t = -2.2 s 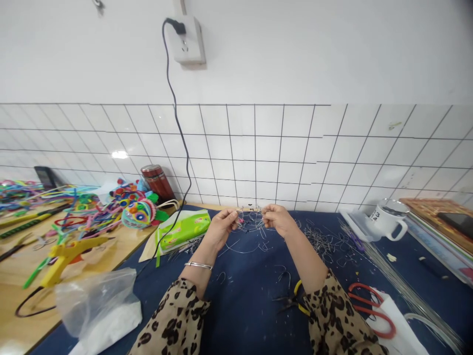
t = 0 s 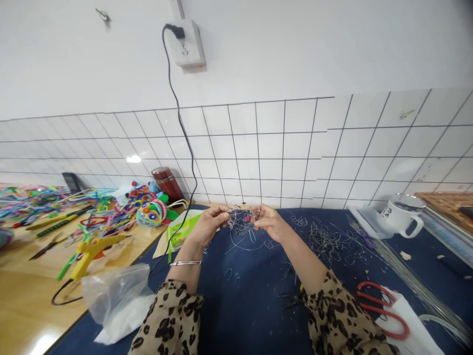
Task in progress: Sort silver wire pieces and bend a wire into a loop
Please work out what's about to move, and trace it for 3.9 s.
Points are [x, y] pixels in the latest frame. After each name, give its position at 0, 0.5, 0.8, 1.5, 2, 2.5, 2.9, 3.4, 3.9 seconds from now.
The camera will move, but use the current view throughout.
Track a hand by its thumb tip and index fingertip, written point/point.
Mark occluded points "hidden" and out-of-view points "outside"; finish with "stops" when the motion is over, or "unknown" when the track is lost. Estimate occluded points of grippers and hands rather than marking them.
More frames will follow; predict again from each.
silver wire piece with pink bead: [242, 219] [242, 220] [243, 220] [250, 233] [251, 230] [250, 230] [245, 228] [244, 222] [242, 223]
left hand: [230, 215]/[230, 212] [228, 225]/[227, 219] [230, 226]/[231, 220] [248, 247]/[253, 212] [253, 245]/[257, 231] [255, 238]/[257, 236] [247, 225]/[253, 226] [250, 228]/[252, 223] [250, 231]/[249, 224]
right hand: [257, 224]/[254, 211] [259, 227]/[255, 212] [260, 227]/[256, 213] [264, 237]/[254, 226] [261, 234]/[253, 223] [256, 229]/[251, 221] [263, 216]/[263, 216] [256, 225]/[255, 227] [252, 232]/[253, 235]

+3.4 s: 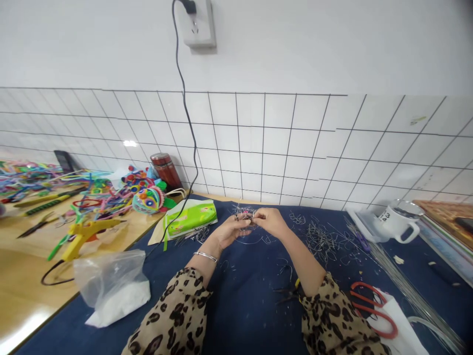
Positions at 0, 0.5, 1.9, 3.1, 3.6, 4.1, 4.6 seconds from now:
silver wire piece with pink bead: [244, 216] [242, 216] [246, 225] [245, 217] [249, 221] [246, 218] [247, 218]
left hand: [250, 222]/[252, 217] [250, 225]/[249, 219] [246, 238]/[247, 229] [241, 226]/[241, 207] [243, 227]/[248, 218] [241, 221]/[242, 213] [243, 217]/[245, 206]
right hand: [256, 220]/[255, 221] [252, 226]/[253, 229] [258, 229]/[259, 226] [261, 216]/[261, 218] [261, 210]/[260, 214] [256, 223]/[254, 206] [258, 216]/[257, 209]

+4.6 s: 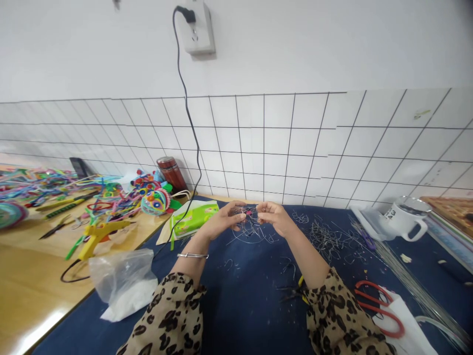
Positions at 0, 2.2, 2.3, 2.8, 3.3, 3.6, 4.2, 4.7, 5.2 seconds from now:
left hand: [245, 216]/[247, 206] [247, 214]/[250, 211] [250, 214]/[250, 214] [236, 207]/[238, 219] [227, 205]/[231, 217] [221, 205]/[227, 216] [229, 203]/[233, 215] stops
right hand: [260, 215]/[258, 209] [276, 200]/[269, 204] [274, 201]/[268, 205] [270, 203]/[265, 207] [268, 203]/[262, 200] [253, 211]/[255, 203] [268, 200]/[265, 203] [256, 208]/[254, 203] [255, 209]/[249, 205]

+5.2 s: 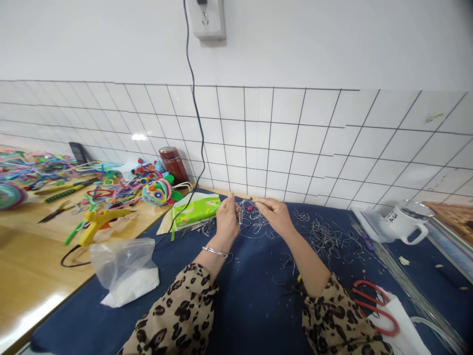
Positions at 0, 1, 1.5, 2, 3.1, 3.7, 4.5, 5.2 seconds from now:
silver wire piece with pink bead: [250, 214] [253, 220] [255, 219] [255, 217] [255, 215] [274, 222] [257, 209] [258, 204]
left hand: [232, 196]/[235, 208] [245, 204]/[247, 213] [243, 202]/[244, 214] [242, 203]/[242, 215] [237, 200]/[238, 213] [267, 218]/[268, 224] [251, 198]/[249, 203] [255, 191]/[255, 189]

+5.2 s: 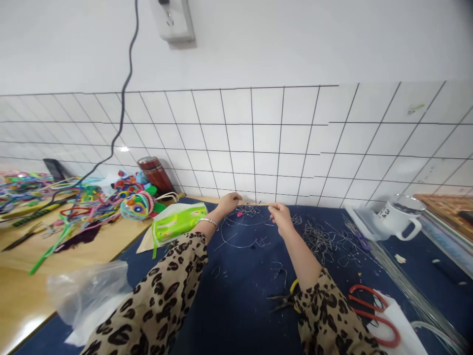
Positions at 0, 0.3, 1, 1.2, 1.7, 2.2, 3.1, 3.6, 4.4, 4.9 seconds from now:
small silver wire cluster: [190, 240] [190, 240] [190, 240] [190, 240] [189, 238] [241, 243] [242, 252] [237, 252] stops
left hand: [243, 197]/[243, 195] [246, 203]/[247, 201] [174, 240]/[180, 237] [176, 243]/[177, 239] [190, 242]/[187, 241] [237, 251]/[237, 245] [233, 254]/[232, 254] [227, 247]/[227, 246] [236, 258]/[239, 250] [225, 256]/[228, 254]
right hand: [270, 208]/[270, 207] [268, 209]/[268, 208] [247, 204]/[246, 204] [228, 231]/[225, 234] [231, 295]/[231, 297] [248, 251]/[247, 239] [252, 251]/[250, 247] [246, 255]/[244, 246] [247, 257]/[246, 259] [250, 253]/[249, 257]

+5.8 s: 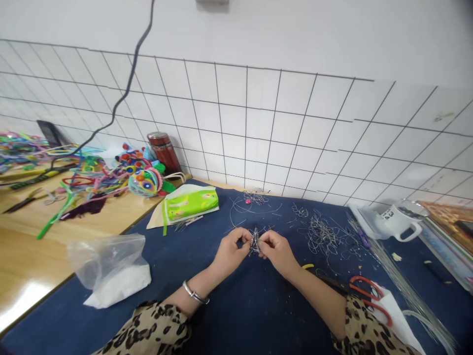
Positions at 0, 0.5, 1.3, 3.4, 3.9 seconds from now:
small silver wire cluster: [255, 242] [270, 221] [263, 204] stops
right hand: [261, 241]/[261, 244] [280, 211]/[279, 213] [273, 215]/[271, 215] [287, 266]/[283, 259] [309, 242]/[306, 242]

